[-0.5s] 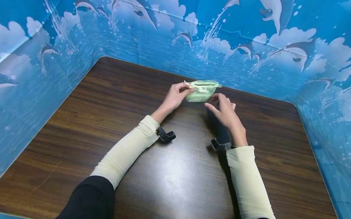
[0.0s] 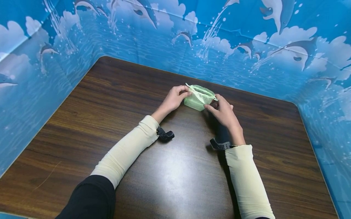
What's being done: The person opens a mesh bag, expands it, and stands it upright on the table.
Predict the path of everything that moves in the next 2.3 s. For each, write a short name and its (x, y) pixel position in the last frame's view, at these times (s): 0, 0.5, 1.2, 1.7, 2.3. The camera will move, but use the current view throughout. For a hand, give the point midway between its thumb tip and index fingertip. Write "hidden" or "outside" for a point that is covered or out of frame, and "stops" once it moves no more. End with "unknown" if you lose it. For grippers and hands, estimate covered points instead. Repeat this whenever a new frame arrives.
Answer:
green mesh drawstring bag: (199, 98) (199, 98) (199, 99) (195, 107) (199, 103)
left hand: (188, 93) (187, 94) (194, 95) (192, 101) (195, 100)

